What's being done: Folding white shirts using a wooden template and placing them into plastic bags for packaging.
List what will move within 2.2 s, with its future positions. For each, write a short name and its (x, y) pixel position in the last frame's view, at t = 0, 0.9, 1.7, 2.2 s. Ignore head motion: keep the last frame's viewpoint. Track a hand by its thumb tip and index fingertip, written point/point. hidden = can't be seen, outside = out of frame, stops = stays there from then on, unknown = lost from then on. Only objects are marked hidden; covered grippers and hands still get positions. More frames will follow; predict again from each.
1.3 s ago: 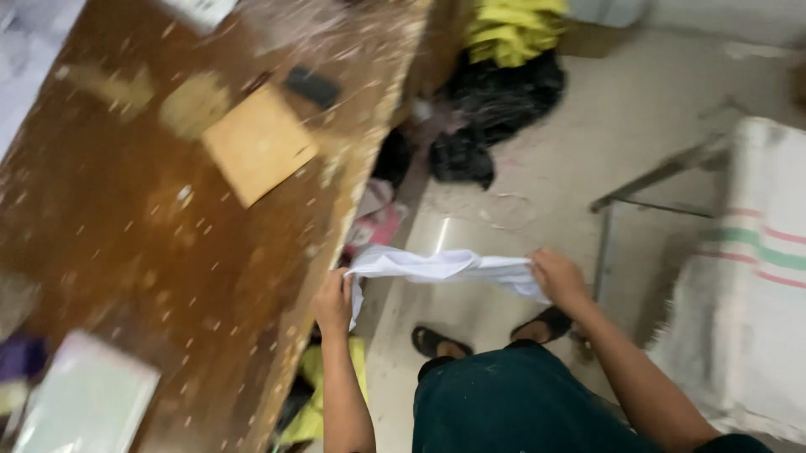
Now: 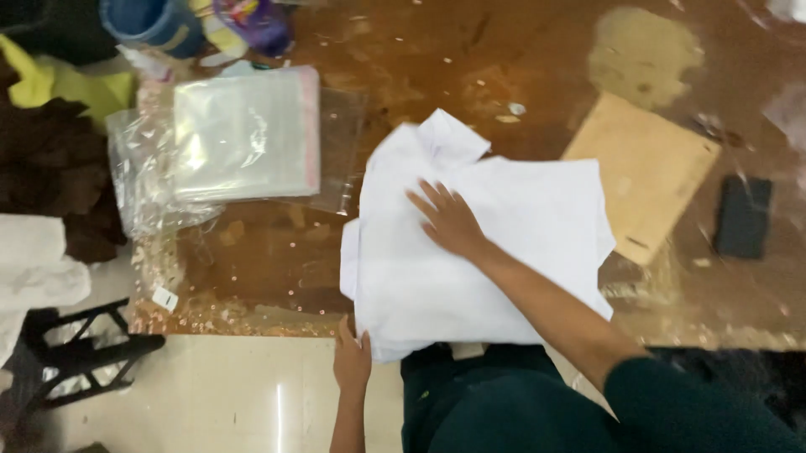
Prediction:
white shirt: (485, 245) (472, 227) (478, 208) (473, 207)
left hand: (363, 328)/(345, 313) (410, 202)/(403, 179) (420, 191)/(411, 167) (452, 167)/(447, 143)
right hand: (426, 219)/(413, 191) (532, 209)/(550, 186) (531, 197)/(550, 177) (485, 169)/(493, 145)

